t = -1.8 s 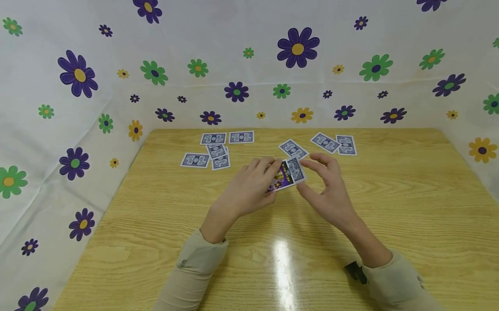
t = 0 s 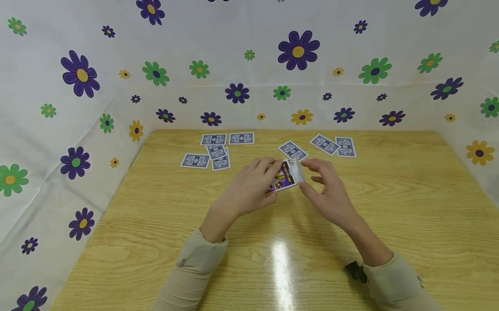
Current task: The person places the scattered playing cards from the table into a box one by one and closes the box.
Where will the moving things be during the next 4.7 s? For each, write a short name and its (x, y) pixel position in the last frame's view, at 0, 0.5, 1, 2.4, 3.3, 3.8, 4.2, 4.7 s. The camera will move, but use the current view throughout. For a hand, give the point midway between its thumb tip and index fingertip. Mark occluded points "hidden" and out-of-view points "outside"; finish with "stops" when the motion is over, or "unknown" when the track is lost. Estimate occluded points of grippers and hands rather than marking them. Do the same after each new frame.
purple playing card box: (278, 177) (278, 176) (277, 175) (275, 176) (272, 174) (269, 171) (267, 169) (265, 169)
blue-backed playing card: (345, 147) (345, 147) (345, 147) (357, 159) (361, 171) (361, 171) (361, 171) (359, 165)
left hand: (270, 174) (267, 173) (267, 172) (265, 173) (263, 171) (260, 168) (258, 166) (255, 166)
right hand: (290, 172) (305, 161) (318, 149) (344, 167) (350, 174) unknown

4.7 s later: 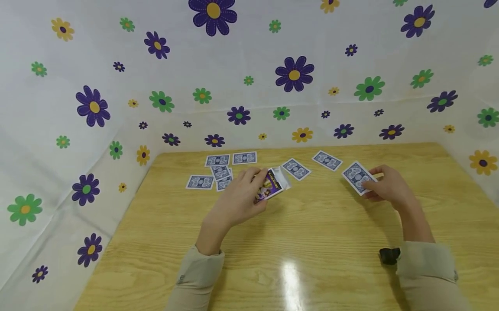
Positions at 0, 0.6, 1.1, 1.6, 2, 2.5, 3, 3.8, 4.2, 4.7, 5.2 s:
purple playing card box: (267, 186) (266, 186) (266, 186) (267, 188) (269, 189) (271, 190) (274, 192) (275, 193) stops
blue-backed playing card: (359, 178) (344, 168) (331, 171) (325, 173) (320, 174) (313, 177) (309, 180) (307, 186) (306, 186) (304, 187) (299, 189)
left hand: (258, 182) (257, 183) (256, 184) (257, 184) (259, 186) (261, 187) (265, 189) (267, 191) stops
right hand: (350, 176) (342, 166) (329, 172) (321, 171) (318, 173) (314, 174) (310, 176) (307, 180) (307, 179) (306, 179) (301, 181)

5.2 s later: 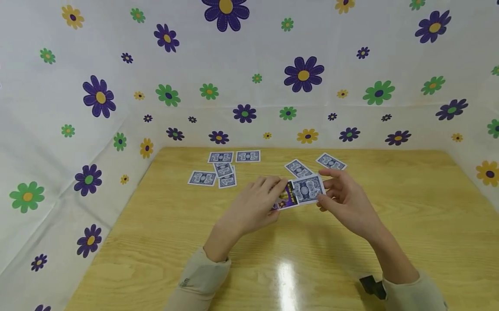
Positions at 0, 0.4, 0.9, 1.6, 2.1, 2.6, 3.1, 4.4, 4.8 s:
right hand: (307, 182) (305, 181) (303, 182) (304, 183) (302, 185) (300, 188) (294, 193) (295, 193) (308, 183)

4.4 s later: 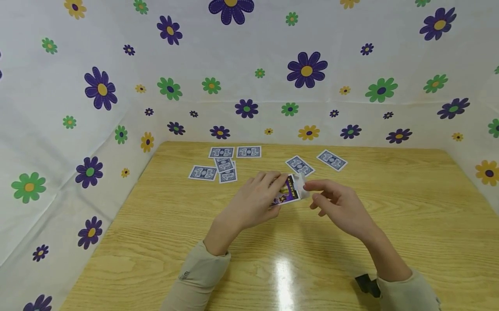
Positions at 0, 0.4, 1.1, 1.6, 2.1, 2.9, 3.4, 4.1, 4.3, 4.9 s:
purple playing card box: (283, 190) (280, 188) (278, 187) (275, 185) stops
blue-backed playing card: (332, 160) (332, 160) (332, 162) (336, 165) (343, 169) (343, 176) (344, 180) (346, 179) (347, 177) (348, 172)
left hand: (274, 187) (270, 185) (268, 185) (266, 182) stops
right hand: (297, 189) (309, 179) (323, 168) (328, 176) (337, 180) (338, 179) (338, 187) (339, 185) (340, 182) (346, 162)

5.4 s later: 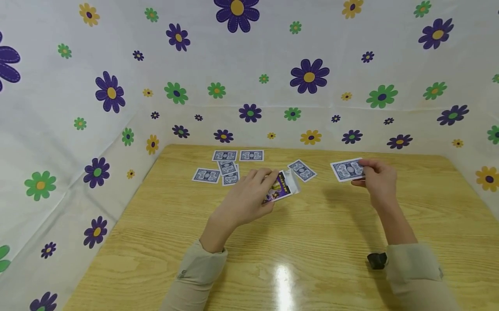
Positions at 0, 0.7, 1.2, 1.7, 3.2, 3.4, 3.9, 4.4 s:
blue-backed playing card: (349, 169) (338, 172) (325, 175) (319, 177) (312, 176) (311, 177) (304, 180) (300, 180)
right hand: (347, 165) (332, 168) (319, 172) (315, 173) (310, 175) (308, 176) stops

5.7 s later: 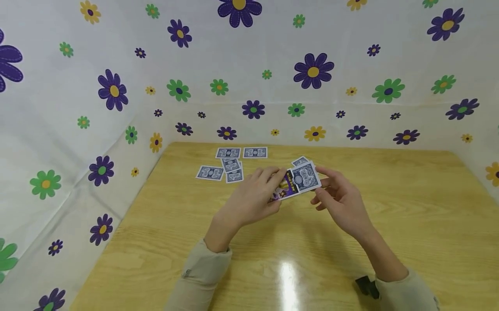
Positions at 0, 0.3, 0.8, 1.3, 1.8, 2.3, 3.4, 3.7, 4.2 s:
right hand: (304, 178) (303, 179) (301, 180) (299, 181) (295, 183) (291, 188) (301, 177) (299, 172) (302, 172)

